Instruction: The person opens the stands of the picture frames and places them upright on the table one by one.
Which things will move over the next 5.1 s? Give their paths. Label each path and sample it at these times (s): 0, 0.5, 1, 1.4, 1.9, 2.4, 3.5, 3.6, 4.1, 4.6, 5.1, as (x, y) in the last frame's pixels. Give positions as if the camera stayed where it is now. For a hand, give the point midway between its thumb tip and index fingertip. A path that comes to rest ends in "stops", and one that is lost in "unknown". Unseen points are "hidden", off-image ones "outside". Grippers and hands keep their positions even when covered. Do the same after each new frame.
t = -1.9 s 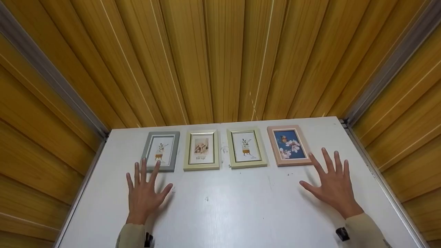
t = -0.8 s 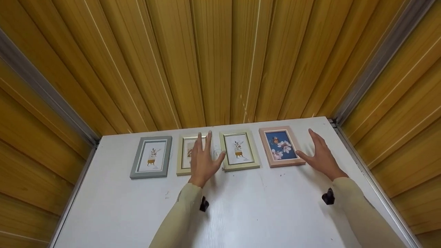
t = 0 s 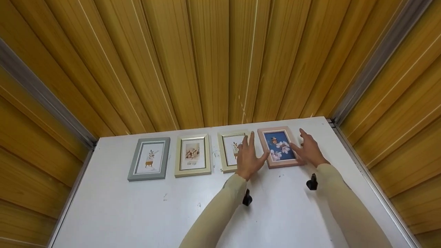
pink picture frame: (280, 147) (280, 147) (279, 146) (279, 146) (281, 151) (284, 163) (284, 171) (284, 171) (285, 164) (284, 156) (286, 151)
left hand: (264, 143) (272, 143) (272, 150) (272, 155) (275, 160) (276, 173) (275, 177) (275, 178) (276, 171) (277, 163) (283, 157)
right hand: (300, 138) (299, 140) (298, 144) (298, 147) (300, 153) (303, 167) (303, 173) (303, 173) (304, 167) (302, 159) (300, 156)

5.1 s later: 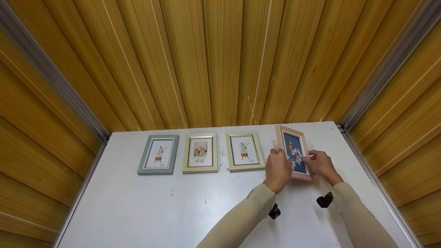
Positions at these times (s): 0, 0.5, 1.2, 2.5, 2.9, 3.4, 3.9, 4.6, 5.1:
pink picture frame: (294, 152) (292, 153) (291, 152) (293, 152) (297, 147) (299, 140) (300, 143) (302, 145) (302, 148)
left hand: (290, 159) (291, 159) (292, 154) (297, 157) (303, 156) (297, 156) (304, 164) (299, 164) (293, 165)
right hand: (308, 159) (303, 159) (306, 145) (292, 138) (298, 134) (308, 125) (311, 128) (313, 129) (312, 133)

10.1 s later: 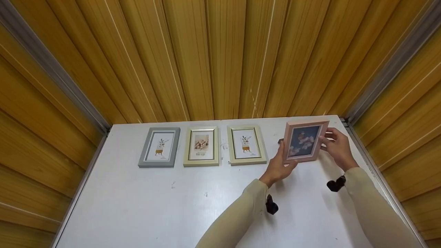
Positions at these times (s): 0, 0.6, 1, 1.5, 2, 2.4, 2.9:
left hand: (294, 152) (294, 151) (293, 151) (292, 151) (282, 148) (269, 142) (250, 137)
right hand: (324, 135) (325, 135) (324, 137) (324, 136) (330, 129) (327, 117) (307, 110)

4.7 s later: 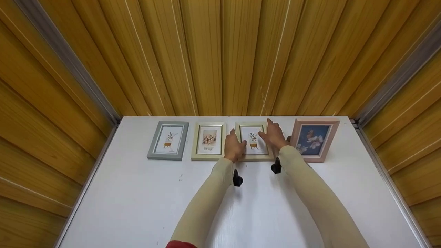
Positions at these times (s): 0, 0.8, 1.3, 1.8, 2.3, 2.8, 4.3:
cream frame with plant picture: (254, 141) (253, 141) (253, 141) (253, 140) (252, 133) stops
left hand: (243, 137) (244, 147) (244, 148) (244, 147) (243, 141) (243, 136) (248, 141)
right hand: (268, 127) (270, 143) (270, 144) (270, 143) (268, 136) (268, 133) (268, 130)

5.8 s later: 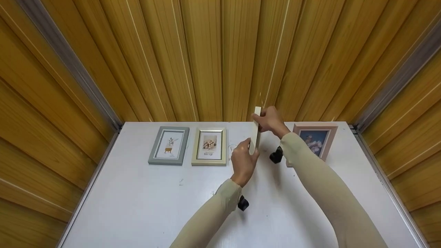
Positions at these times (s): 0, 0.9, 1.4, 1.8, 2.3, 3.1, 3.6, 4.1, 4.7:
left hand: (258, 145) (261, 150) (263, 154) (255, 153) (243, 149) (259, 149) (268, 152) (269, 155) (267, 156)

